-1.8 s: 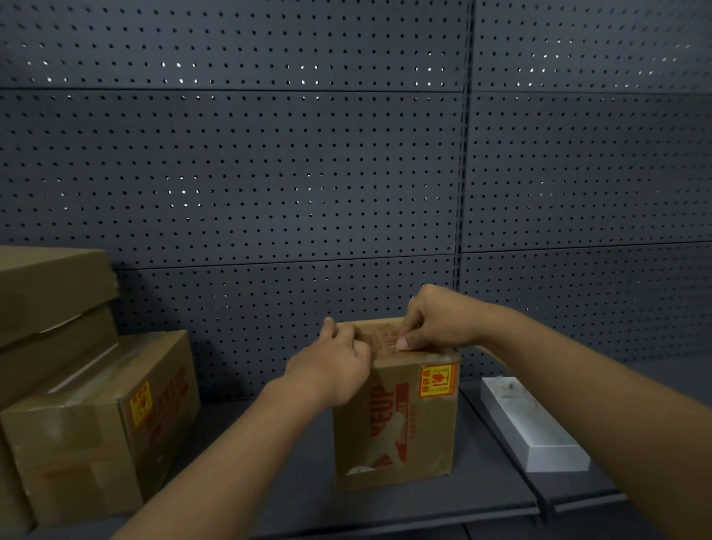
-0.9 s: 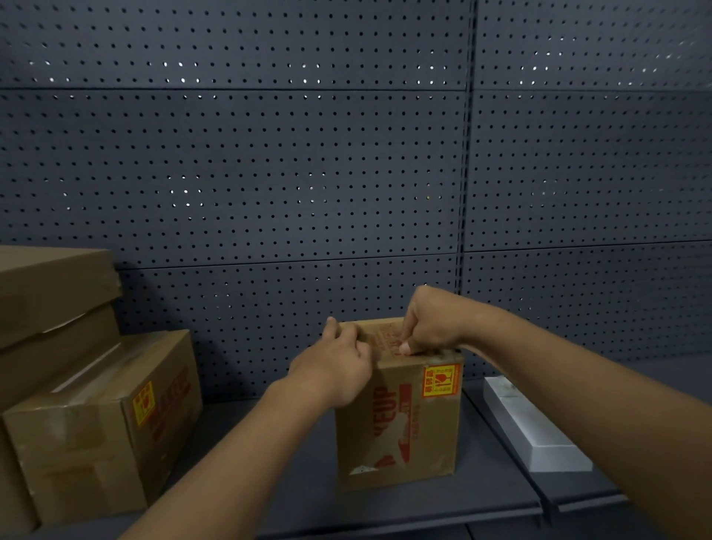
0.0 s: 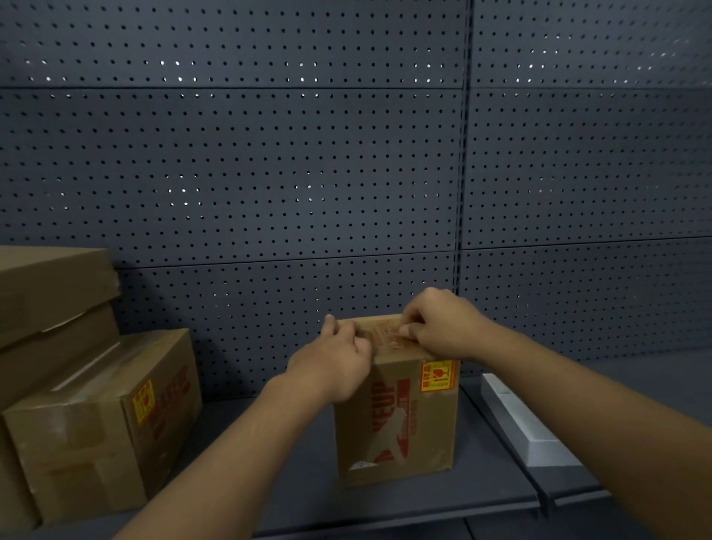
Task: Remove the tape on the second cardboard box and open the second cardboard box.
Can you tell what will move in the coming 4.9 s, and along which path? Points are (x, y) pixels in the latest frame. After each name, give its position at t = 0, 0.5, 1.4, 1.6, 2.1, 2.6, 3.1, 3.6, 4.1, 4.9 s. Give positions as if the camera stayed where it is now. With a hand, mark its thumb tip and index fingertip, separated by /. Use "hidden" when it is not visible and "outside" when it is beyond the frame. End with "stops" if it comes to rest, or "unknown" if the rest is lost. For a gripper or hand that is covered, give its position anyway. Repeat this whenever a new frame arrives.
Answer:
strip of clear packing tape: (397, 336) (397, 336) (397, 336) (397, 336) (397, 336) (408, 332) (414, 335) (417, 333) (422, 329) (433, 327)
left hand: (362, 332)/(355, 319) (360, 332)/(353, 321) (359, 333)/(354, 322) (359, 333)/(354, 321) (361, 332)/(355, 320) (358, 336)/(353, 325) (358, 334)/(353, 322) (365, 332)/(357, 318) (366, 332)/(361, 315) (400, 330)/(393, 320)
right hand: (400, 327)/(401, 336) (394, 341)/(404, 344) (388, 332)/(416, 343) (388, 342)/(407, 353) (390, 339)/(403, 343) (402, 320)/(411, 324) (410, 340)/(419, 342) (432, 321)/(427, 323) (398, 307)/(423, 318) (416, 320)/(434, 327)

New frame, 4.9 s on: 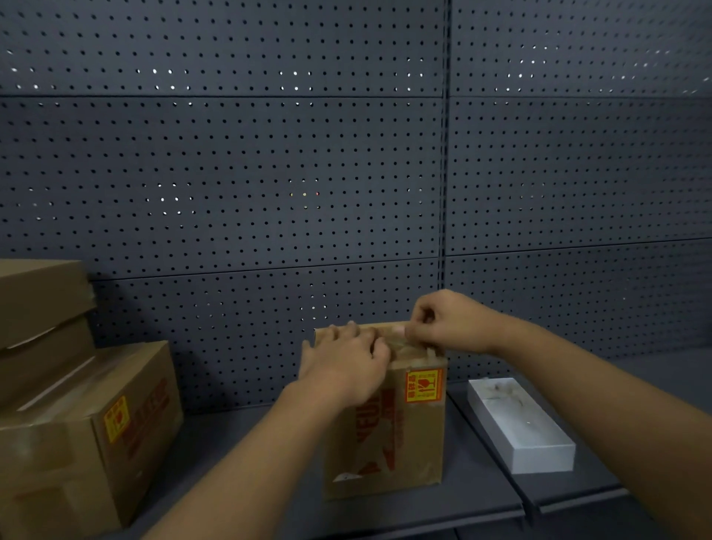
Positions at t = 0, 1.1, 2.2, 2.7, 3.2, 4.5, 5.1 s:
small cardboard box with red print and torn patch: (383, 411) (382, 412) (382, 414) (375, 398) (403, 425) (387, 416) (382, 422)
strip of clear packing tape: (413, 335) (424, 332) (434, 339) (405, 303) (352, 337) (385, 330) (396, 344)
left hand: (381, 339)/(375, 328) (376, 344)/(376, 325) (376, 342)/(377, 322) (333, 326)/(339, 313) (351, 348)/(350, 341) (321, 349)/(336, 337) (367, 355)/(359, 340)
right hand: (397, 328)/(416, 335) (445, 324)/(443, 332) (434, 330)/(438, 333) (407, 285)/(412, 296) (350, 322)/(360, 342) (408, 297)/(401, 309) (432, 312)/(424, 307)

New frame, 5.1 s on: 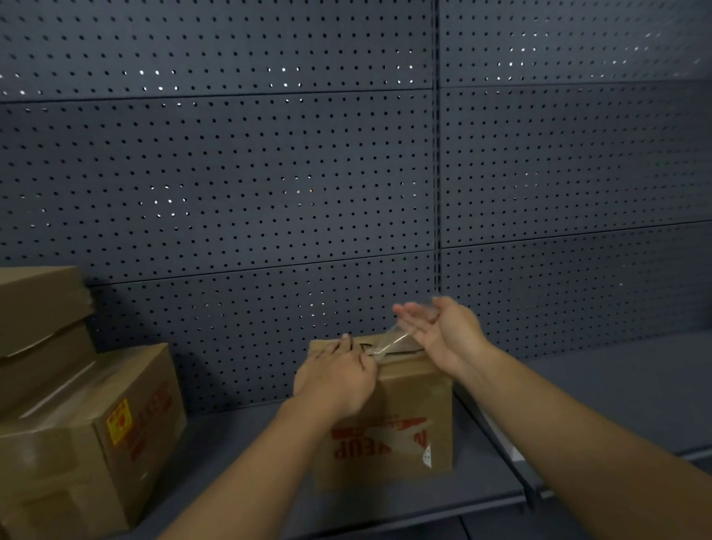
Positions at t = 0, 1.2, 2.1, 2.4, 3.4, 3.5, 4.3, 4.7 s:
small cardboard box with red print and torn patch: (383, 414) (370, 416) (360, 416) (358, 416) (352, 414) (353, 413) (367, 394) (360, 401)
strip of clear packing tape: (394, 337) (421, 350) (421, 354) (413, 357) (432, 372) (432, 374) (396, 313) (369, 305)
left hand: (366, 350)/(358, 335) (360, 356)/(361, 341) (399, 360)/(401, 339) (396, 359)/(397, 338) (424, 418)/(401, 345) (422, 414)/(403, 346) (327, 343)/(316, 317) (338, 309)/(336, 289)
right hand: (429, 304)/(421, 300) (438, 334)/(437, 345) (427, 353)/(418, 357) (406, 354)/(421, 353) (448, 378)/(439, 371) (446, 372)/(436, 367) (415, 303)/(409, 299) (388, 305)/(386, 295)

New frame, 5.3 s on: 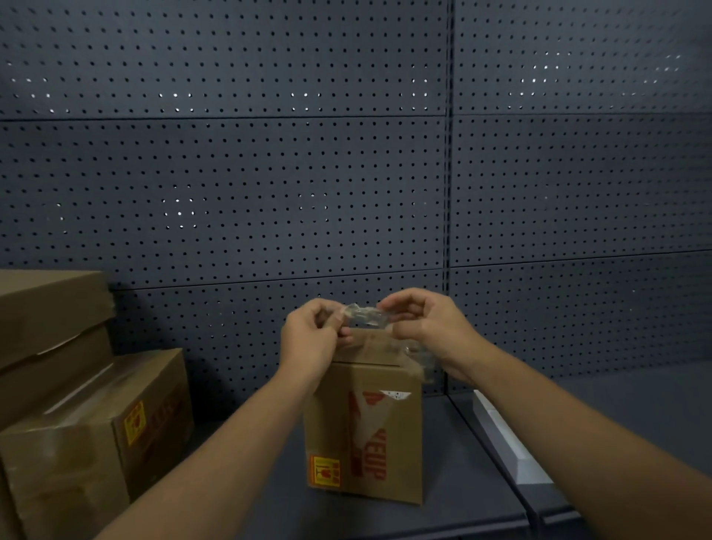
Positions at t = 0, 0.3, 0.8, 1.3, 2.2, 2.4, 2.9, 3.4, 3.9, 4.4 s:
strip of clear packing tape: (368, 316) (367, 307) (377, 299) (390, 313) (424, 304) (441, 305) (515, 394) (504, 421) (486, 415) (486, 402)
shallow white tray: (508, 444) (508, 444) (508, 444) (508, 444) (508, 444) (508, 444) (508, 444) (513, 437) (503, 436) (497, 433)
left hand: (337, 314)/(343, 315) (339, 300)/(348, 303) (343, 288)/(348, 272) (412, 315)/(403, 299) (405, 296)/(359, 283) (400, 335)/(396, 326) (400, 336)/(401, 333) (399, 338)/(402, 333) (384, 339)/(395, 348) (375, 340)/(391, 339)
right hand: (391, 333)/(384, 310) (388, 322)/(382, 307) (401, 306)/(400, 312) (398, 306)/(394, 292) (445, 296)/(437, 298) (473, 297)/(477, 302) (536, 388)/(530, 384) (528, 418)/(528, 417) (506, 412)/(506, 405) (435, 339)/(439, 344)

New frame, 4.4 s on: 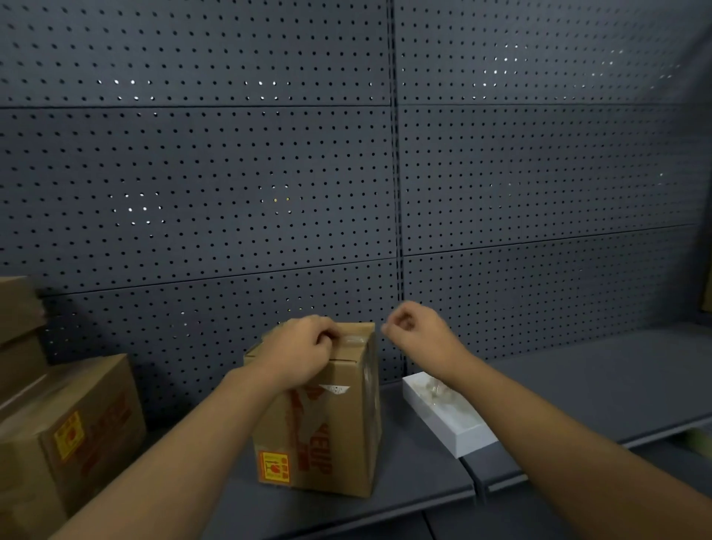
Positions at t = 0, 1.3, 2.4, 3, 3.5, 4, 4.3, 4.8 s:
left hand: (325, 331)/(343, 329) (319, 338)/(321, 327) (309, 338)/(315, 332) (310, 338)/(315, 337) (315, 338)/(318, 335) (314, 338)/(315, 337) (315, 339)/(315, 340) (319, 338)/(329, 327)
right hand: (385, 327)/(389, 331) (350, 331)/(349, 336) (342, 346)/(337, 341) (353, 343)/(360, 340) (349, 340)/(361, 330) (354, 329)/(358, 328) (352, 330)/(353, 332) (349, 334)/(343, 334)

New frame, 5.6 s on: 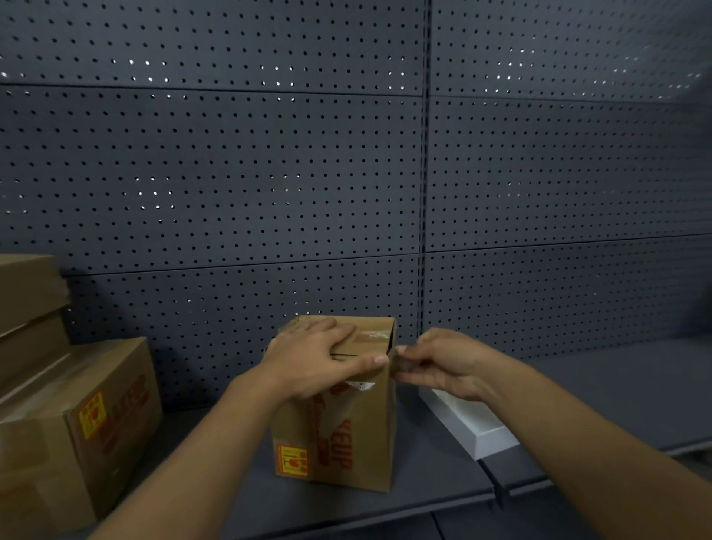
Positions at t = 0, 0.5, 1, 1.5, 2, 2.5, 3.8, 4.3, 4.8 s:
small cardboard box with red print and torn patch: (335, 404) (343, 386) (345, 430) (342, 431) (344, 433) (345, 429) (343, 427) stops
strip of clear packing tape: (395, 356) (367, 309) (303, 347) (313, 361) (341, 360) (359, 355) (370, 367) (403, 359) (407, 360)
left hand: (382, 357)/(354, 321) (340, 330)/(326, 301) (298, 330)/(299, 340) (285, 348)/(291, 334) (291, 355)/(316, 351) (327, 348)/(332, 340) (358, 357)/(336, 337) (360, 358)/(338, 337) (394, 351)/(384, 337)
right hand: (398, 355)/(411, 348) (369, 298)/(389, 292) (313, 344)/(320, 325) (335, 344)/(328, 334) (318, 342)/(352, 329) (367, 342)/(381, 318) (370, 370)/(402, 363) (420, 347)/(426, 339) (413, 348)/(388, 347)

